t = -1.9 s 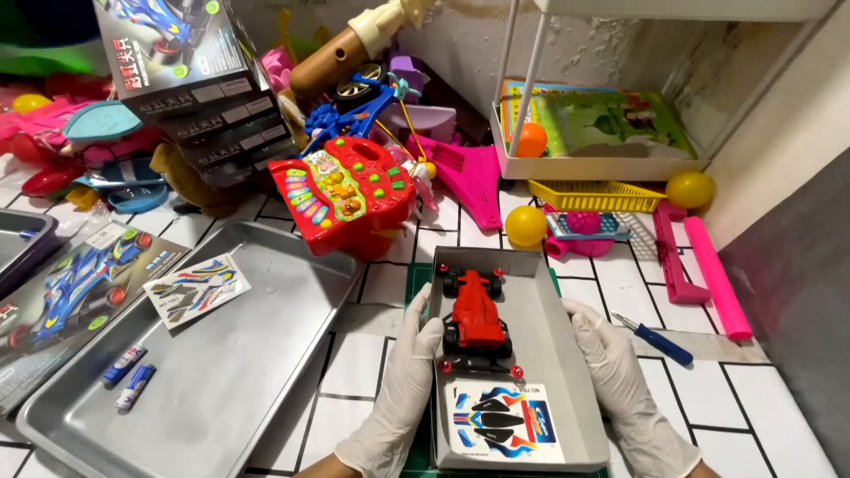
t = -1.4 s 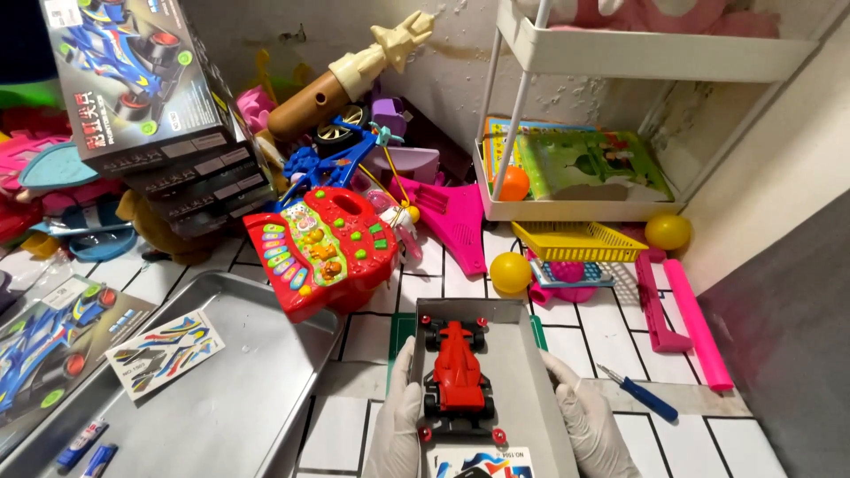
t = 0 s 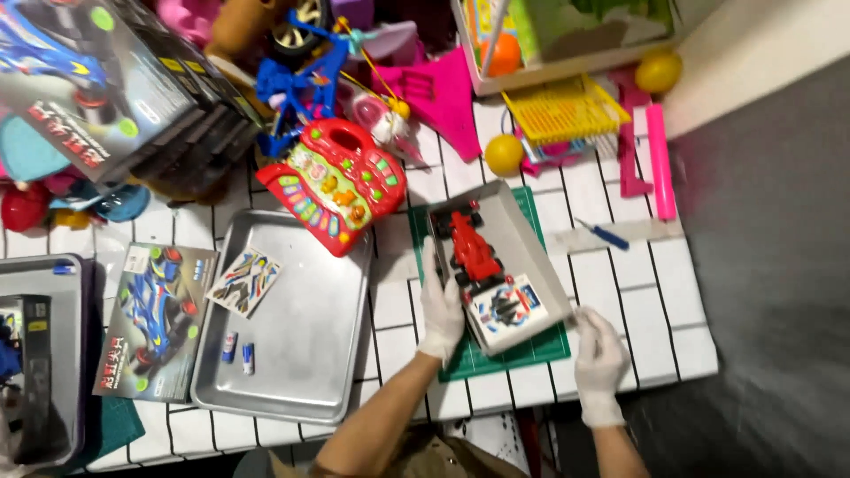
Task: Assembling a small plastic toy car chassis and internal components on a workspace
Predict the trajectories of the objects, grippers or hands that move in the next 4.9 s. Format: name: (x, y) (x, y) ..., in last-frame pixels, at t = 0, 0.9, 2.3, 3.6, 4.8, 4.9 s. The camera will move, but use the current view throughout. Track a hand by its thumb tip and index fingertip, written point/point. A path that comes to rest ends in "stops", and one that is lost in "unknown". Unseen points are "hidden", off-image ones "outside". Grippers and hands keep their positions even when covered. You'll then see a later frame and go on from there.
open cardboard box with red toy car: (495, 268) (492, 273) (490, 264) outside outside outside
left hand: (451, 275)/(429, 242) (447, 282)/(426, 248) (448, 278)/(428, 245) outside/(371, 477) outside outside
right hand: (590, 324)/(586, 312) (590, 330)/(585, 321) (585, 327)/(581, 315) outside outside outside

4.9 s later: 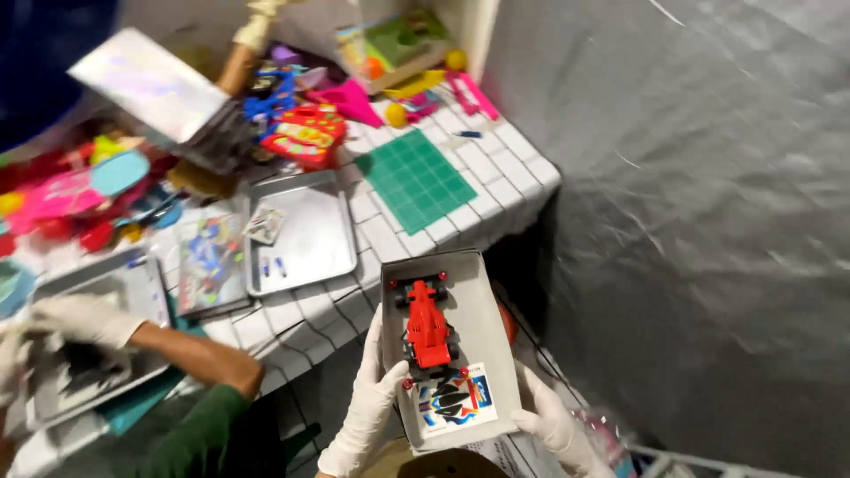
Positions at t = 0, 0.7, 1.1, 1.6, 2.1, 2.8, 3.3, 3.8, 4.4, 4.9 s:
open cardboard box with red toy car: (446, 351) outside outside outside outside outside outside outside outside outside
left hand: (407, 359)/(382, 310) outside/(599, 469) outside outside outside outside outside outside outside outside
right hand: (507, 413)/(495, 357) outside outside outside outside outside outside outside outside outside

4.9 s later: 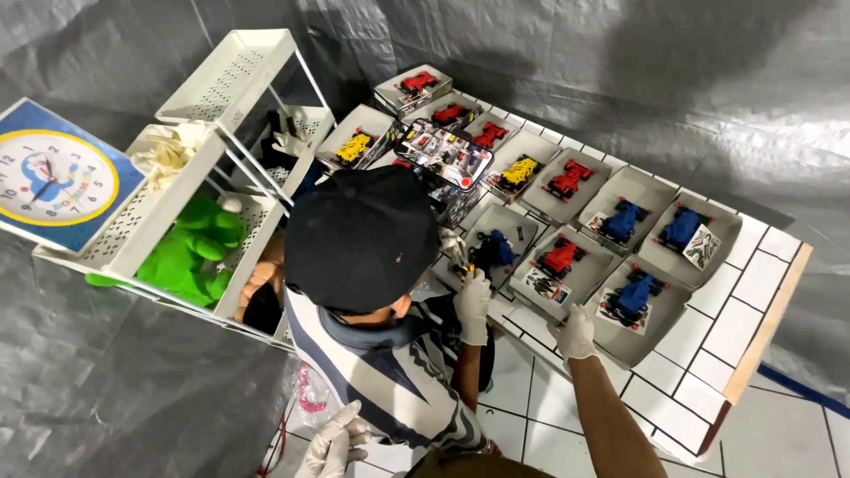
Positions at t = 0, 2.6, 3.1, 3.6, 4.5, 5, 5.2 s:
open cardboard box with red toy car: (560, 271) (362, 332) hidden hidden hidden hidden hidden
left hand: (341, 429)/(355, 408) outside unknown
right hand: (547, 324)/(570, 307) outside/(112, 476) outside outside outside outside outside

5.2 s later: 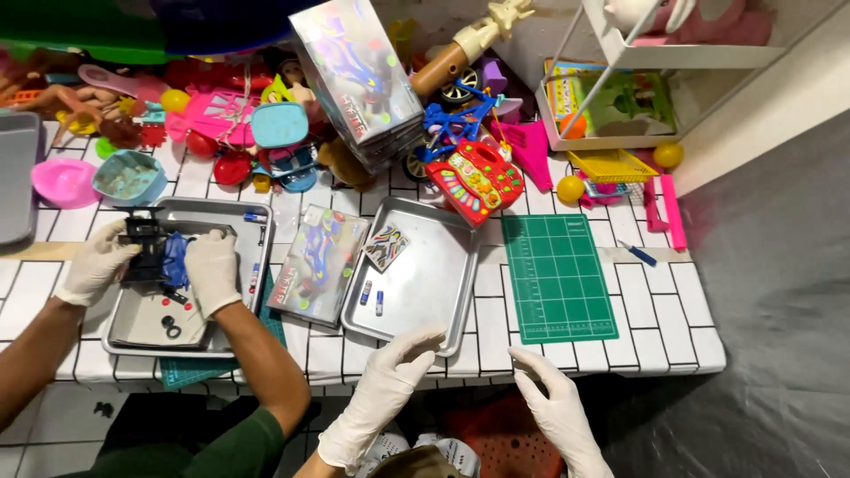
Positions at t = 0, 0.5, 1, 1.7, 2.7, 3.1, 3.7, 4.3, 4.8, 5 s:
box lid printed with blue race car: (355, 73) (355, 73) (355, 73) (362, 60) (615, 99) (682, 142) (662, 148) (585, 214) (581, 241) (579, 252)
left hand: (432, 359)/(442, 333) (374, 365)/(382, 334) (119, 239)/(99, 205) unknown
right hand: (519, 375)/(509, 350) (476, 315)/(470, 297) (428, 137)/(447, 134) (414, 102)/(423, 105) (656, 189)/(649, 177) (703, 243)/(695, 224) (684, 225)/(674, 202) (623, 266)/(605, 255) (608, 254)/(587, 242) (603, 259)/(587, 248)

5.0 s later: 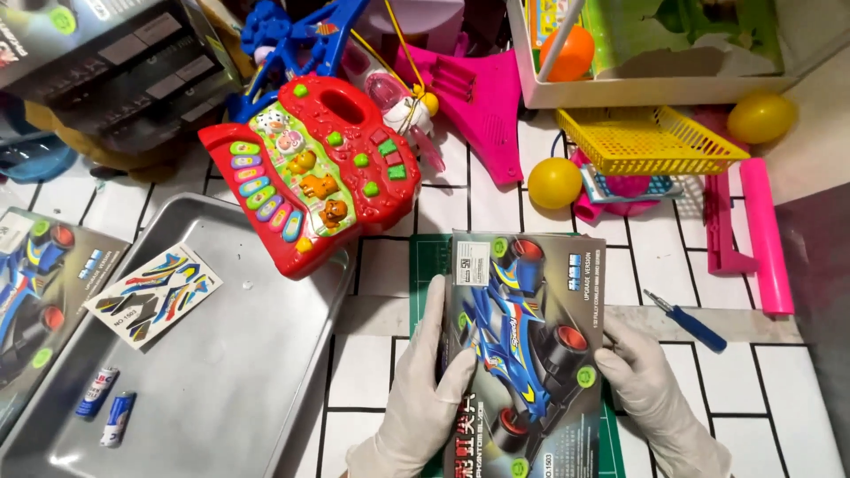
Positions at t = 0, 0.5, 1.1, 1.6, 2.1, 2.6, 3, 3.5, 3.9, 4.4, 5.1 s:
box lid printed with blue race car: (526, 358) (522, 363) (505, 358) (502, 366) (506, 367) (509, 379) (494, 355) (579, 283) (543, 145) (470, 107) (482, 118)
plain grey cardboard box base: hidden hidden hidden hidden hidden hidden outside outside (474, 459) (480, 429) (491, 426)
left hand: (472, 345)/(438, 278) (463, 334)/(436, 272) (448, 324)/(420, 271) (448, 332)/(424, 279) (452, 336)/(427, 275) (436, 348)/(427, 283) (406, 341)/(375, 274) (428, 356)/(413, 284) (446, 327)/(404, 276) (419, 333)/(414, 319) (433, 344)/(425, 342)
right hand: (598, 344)/(573, 304) (591, 329)/(574, 276) (565, 329)/(563, 289) (564, 348)/(562, 290) (566, 347)/(559, 281) (587, 347)/(582, 284) outside/(576, 327) (664, 405)/(675, 368) (578, 292)/(565, 263) (471, 184)/(460, 166) (552, 336)/(549, 291)

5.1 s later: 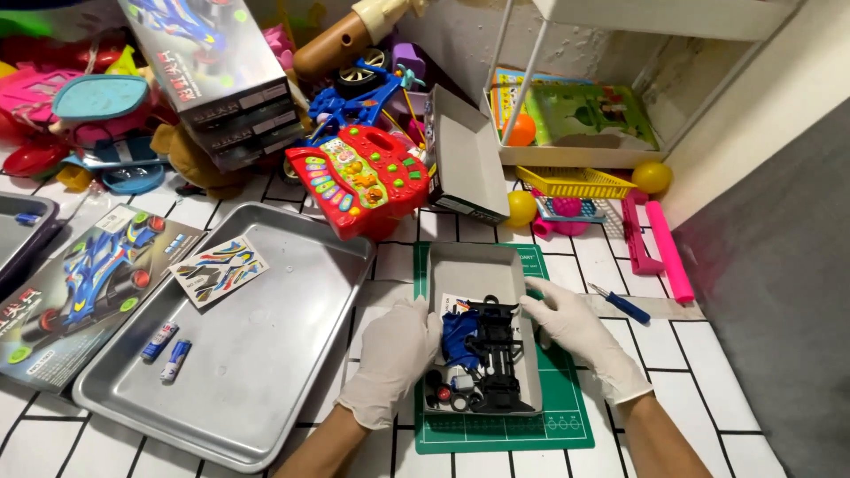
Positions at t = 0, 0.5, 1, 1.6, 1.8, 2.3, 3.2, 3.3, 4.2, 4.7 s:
plain grey cardboard box base: (481, 329) (476, 346) (259, 325) (226, 274) (231, 270) (240, 258) (239, 232) (241, 229) (232, 235) (381, 261)
black and blue toy car parts: (478, 356) (467, 378) (264, 365) (242, 321) (283, 320) (305, 326) (322, 368) (322, 368) (322, 368) hidden
left hand: (433, 317)/(425, 324) (419, 333)/(435, 317) (165, 344)/(171, 297) (190, 285)/(163, 250) (200, 277)/(167, 245) (214, 277)/(158, 236) (211, 274)/(165, 223) (215, 275)/(166, 224) (161, 269)/(122, 210) (279, 280)/(275, 229)
right hand: (522, 300)/(519, 277) (531, 309)/(512, 284) (506, 316)/(489, 299) (504, 325)/(487, 305) (504, 325)/(487, 306) (505, 326)/(487, 307) (504, 325)/(487, 309) (504, 325)/(488, 309) (504, 326)/(486, 308) (494, 351)/(512, 286)

